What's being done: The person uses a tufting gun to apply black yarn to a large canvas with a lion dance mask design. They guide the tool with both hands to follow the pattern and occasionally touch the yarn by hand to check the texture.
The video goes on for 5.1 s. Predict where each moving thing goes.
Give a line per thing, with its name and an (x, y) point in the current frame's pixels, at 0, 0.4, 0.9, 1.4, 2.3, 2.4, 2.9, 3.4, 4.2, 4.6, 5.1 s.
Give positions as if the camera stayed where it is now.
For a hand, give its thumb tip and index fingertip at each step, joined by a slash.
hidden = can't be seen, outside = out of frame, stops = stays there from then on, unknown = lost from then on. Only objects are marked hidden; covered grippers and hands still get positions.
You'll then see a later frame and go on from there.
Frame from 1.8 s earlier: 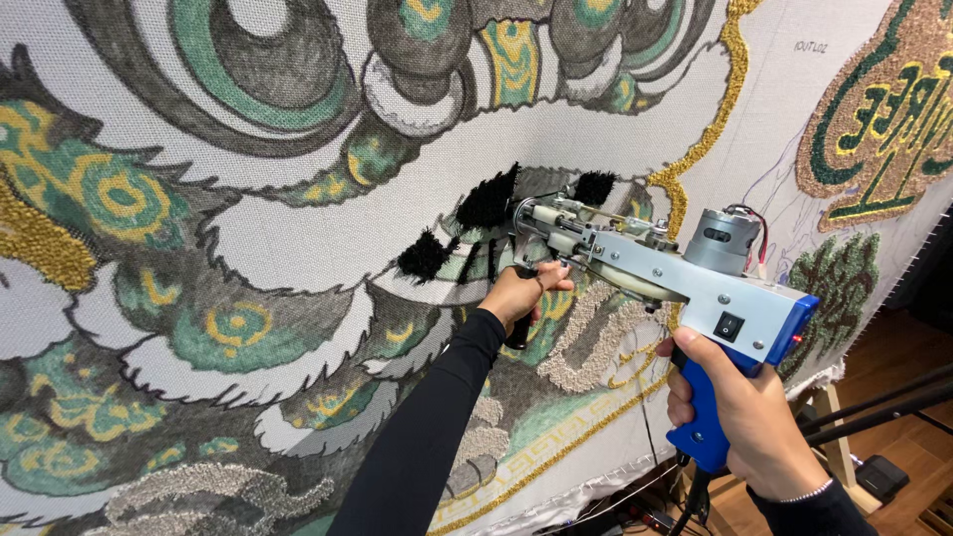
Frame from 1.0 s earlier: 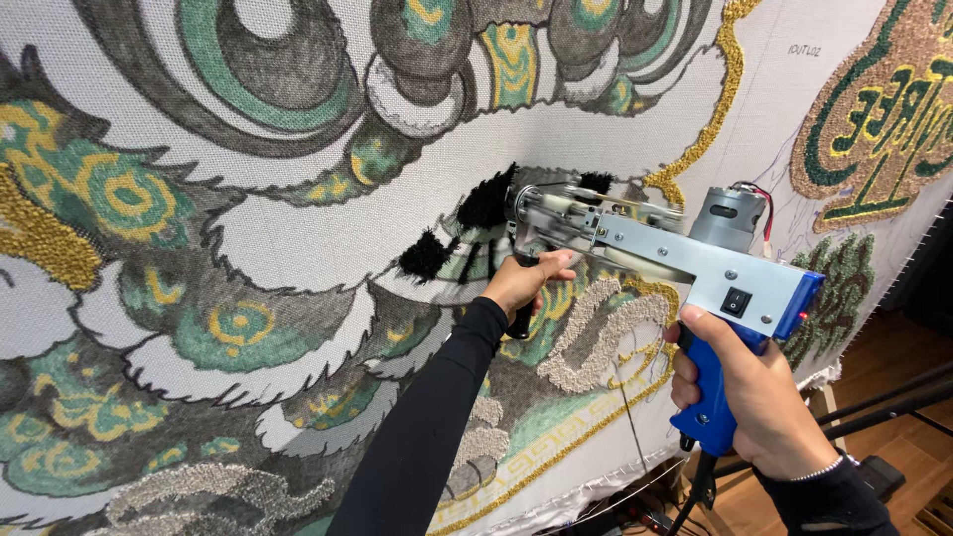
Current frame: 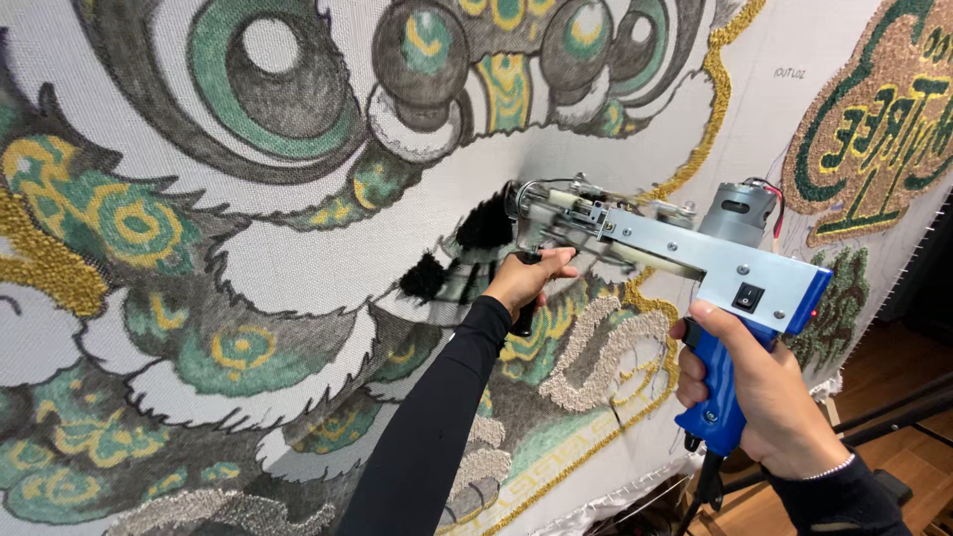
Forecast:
silver and blue tufting gun: (703, 258) (702, 258) (757, 275) (846, 313) (774, 328) (771, 326) (741, 318) (678, 313) (685, 297) (690, 290) (694, 280)
left hand: (565, 255)/(571, 256) (565, 251)/(570, 256) (605, 272)/(610, 271) (657, 297)/(665, 308) (609, 343)/(618, 347) (608, 343)/(616, 347) (598, 324)/(602, 329) (566, 303)/(569, 308) (564, 287)/(560, 289) (565, 279)/(567, 286) (565, 270)/(570, 272)
right hand: (700, 310)/(681, 336) (698, 311)/(679, 334) (773, 335)/(728, 343) (875, 389)/(802, 389) (801, 389)/(755, 405) (799, 389)/(756, 405) (764, 379)/(726, 392) (683, 367)/(664, 383) (683, 347)/(668, 370) (686, 339)/(667, 362) (691, 329)/(674, 354)

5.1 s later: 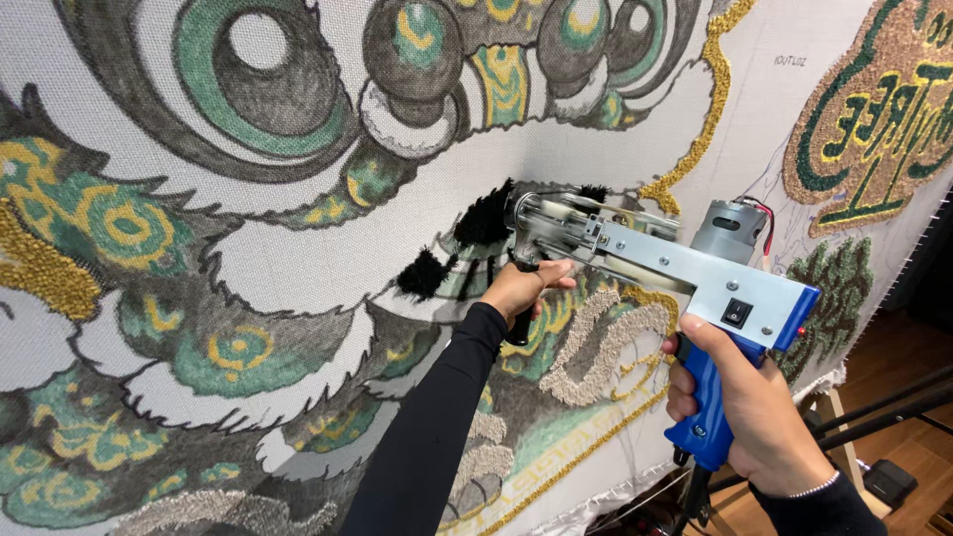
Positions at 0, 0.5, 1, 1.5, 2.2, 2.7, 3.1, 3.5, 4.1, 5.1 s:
silver and blue tufting gun: (694, 272) (695, 265) (705, 268) (785, 273) (796, 318) (773, 318) (761, 313) (735, 302) (692, 303) (704, 265)
left hand: (564, 265)/(570, 266) (566, 256)/(567, 261) (574, 259)/(575, 264) (618, 275)/(627, 279) (631, 317)/(636, 317) (616, 323)/(623, 326) (608, 321)/(615, 324) (594, 316)/(598, 321) (571, 295)/(568, 291) (574, 271)/(578, 272)
right hand: (690, 322)/(673, 348) (692, 314)/(672, 339) (706, 321)/(672, 337) (807, 336)/(751, 347) (825, 382)/(774, 390) (800, 379)/(758, 393) (788, 373)/(749, 389) (755, 360)/(719, 375) (699, 352)/(683, 370) (709, 319)/(695, 344)

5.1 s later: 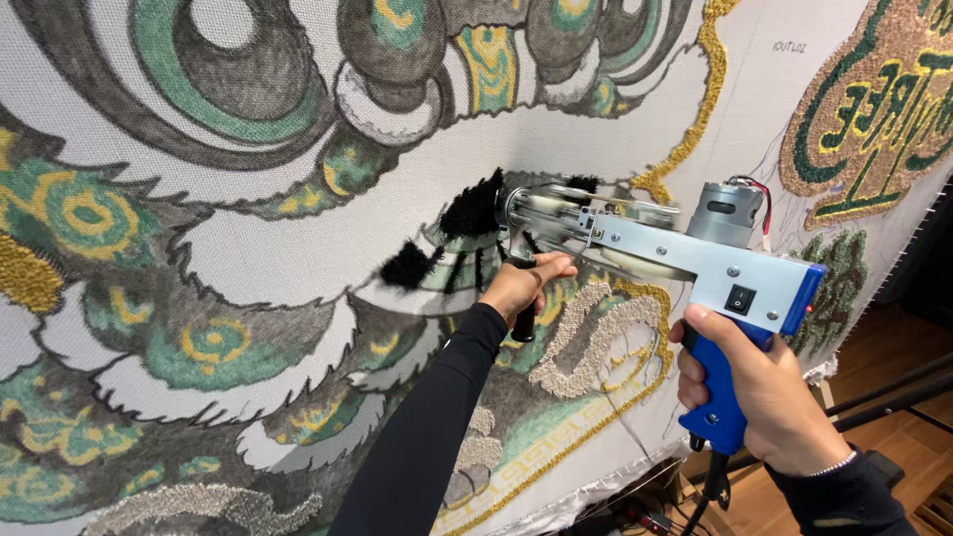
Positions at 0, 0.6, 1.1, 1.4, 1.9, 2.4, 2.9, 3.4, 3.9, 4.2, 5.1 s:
silver and blue tufting gun: (694, 258) (700, 248) (720, 245) (775, 256) (821, 324) (582, 334) (534, 386) (537, 385) (542, 390) (543, 390) (652, 376)
left hand: (564, 262)/(568, 263) (562, 251)/(570, 248) (578, 253)/(585, 245) (607, 261)/(615, 268) (632, 317)/(641, 312) (488, 383)/(489, 372) (446, 425)/(446, 423) (444, 429)/(441, 429) (450, 431)/(447, 429) (451, 433)/(447, 434) (516, 386)/(516, 393)
right hand: (695, 314)/(682, 339) (698, 303)/(681, 329) (726, 303)/(688, 318) (794, 319)/(734, 328) (847, 397)/(777, 395) (672, 316)/(718, 246) (510, 291)/(512, 213) (526, 275)/(523, 204) (506, 284)/(498, 212) (518, 282)/(519, 206) (675, 419)/(655, 421)

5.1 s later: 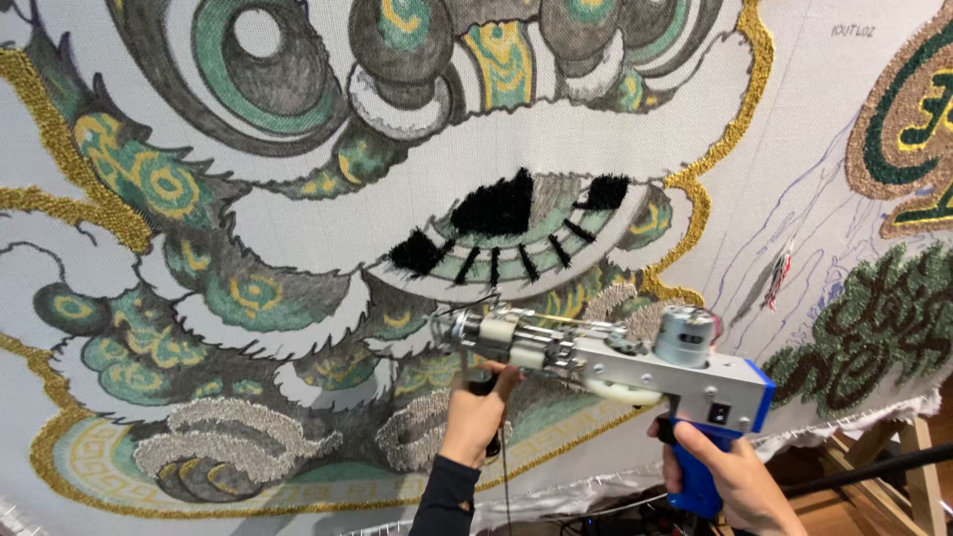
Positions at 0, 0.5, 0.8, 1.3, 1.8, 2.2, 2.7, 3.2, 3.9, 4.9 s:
silver and blue tufting gun: (658, 380) (745, 401) (786, 412) (785, 395) (807, 360) (785, 339) (773, 332) (755, 319) (686, 296) (685, 279)
left hand: (515, 371)/(516, 378) (579, 367)/(576, 355) (608, 368)/(611, 375) (603, 368)/(609, 375) (620, 321)/(619, 340) (610, 306)/(612, 323) (604, 304)/(607, 321) (598, 296)/(601, 314) (570, 277)/(581, 288) (571, 262)/(576, 283)
right hand: (679, 428)/(663, 429) (756, 462)/(728, 464) (798, 475)/(783, 485) (808, 455)/(759, 460) (788, 441)/(758, 429) (765, 419)/(747, 414) (754, 410)/(737, 406) (738, 395)/(720, 394) (659, 366)/(655, 372) (651, 345)/(653, 356)

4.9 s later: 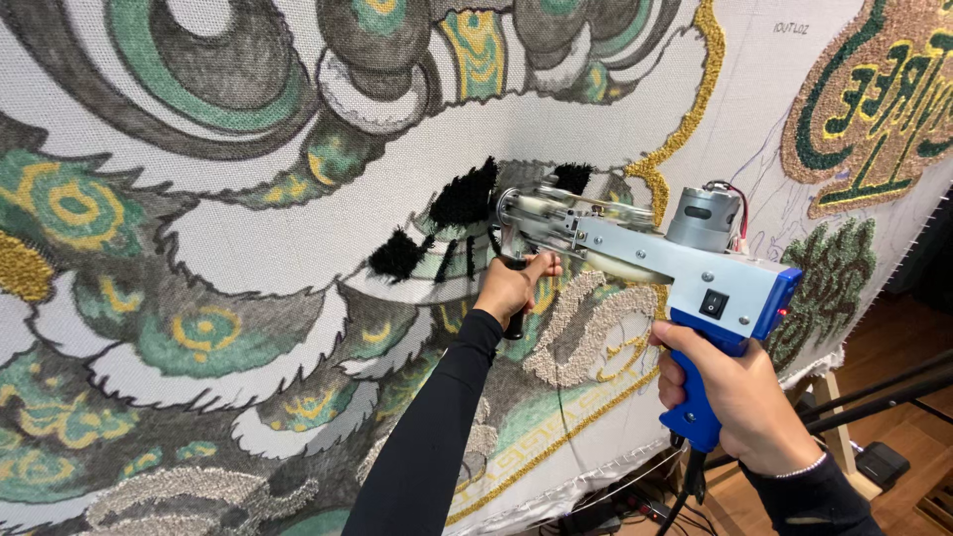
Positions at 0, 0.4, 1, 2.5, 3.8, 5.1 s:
silver and blue tufting gun: (672, 264) (680, 248) (685, 237) (802, 282) (696, 265) (682, 246)
left hand: (548, 256)/(553, 277) (549, 247)/(552, 269) (550, 231)/(554, 250) (619, 289)/(626, 294) (570, 275)/(572, 291) (553, 249)/(553, 255)
right hand: (662, 331)/(662, 342) (667, 316)/(659, 328) (669, 305)/(664, 320) (810, 355)/(768, 347) (698, 338)/(689, 339) (668, 312)/(662, 327)

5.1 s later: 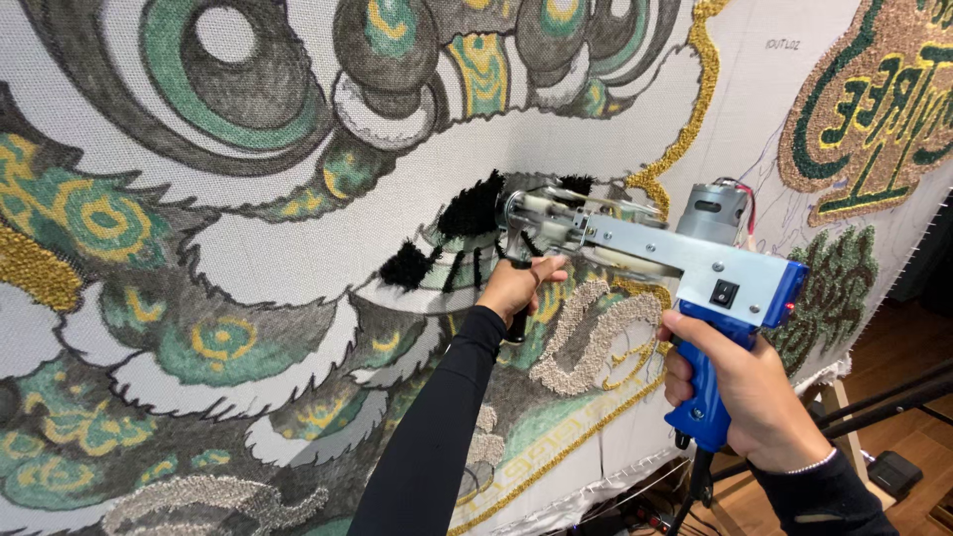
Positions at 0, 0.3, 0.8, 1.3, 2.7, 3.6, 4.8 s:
silver and blue tufting gun: (685, 255) (687, 244) (695, 228) (740, 233) (775, 299) (755, 299) (679, 279)
left hand: (558, 259)/(558, 265) (559, 249)/(560, 257) (561, 234)/(560, 245) (586, 246)/(591, 243) (601, 307)/(606, 307) (590, 313)/(597, 324) (550, 278)/(550, 278)
right hand: (674, 319)/(668, 334) (676, 311)/(667, 328) (682, 294)/(673, 313) (739, 305)/(702, 304) (794, 370)/(754, 361) (774, 372)/(737, 365) (672, 343)/(663, 353)

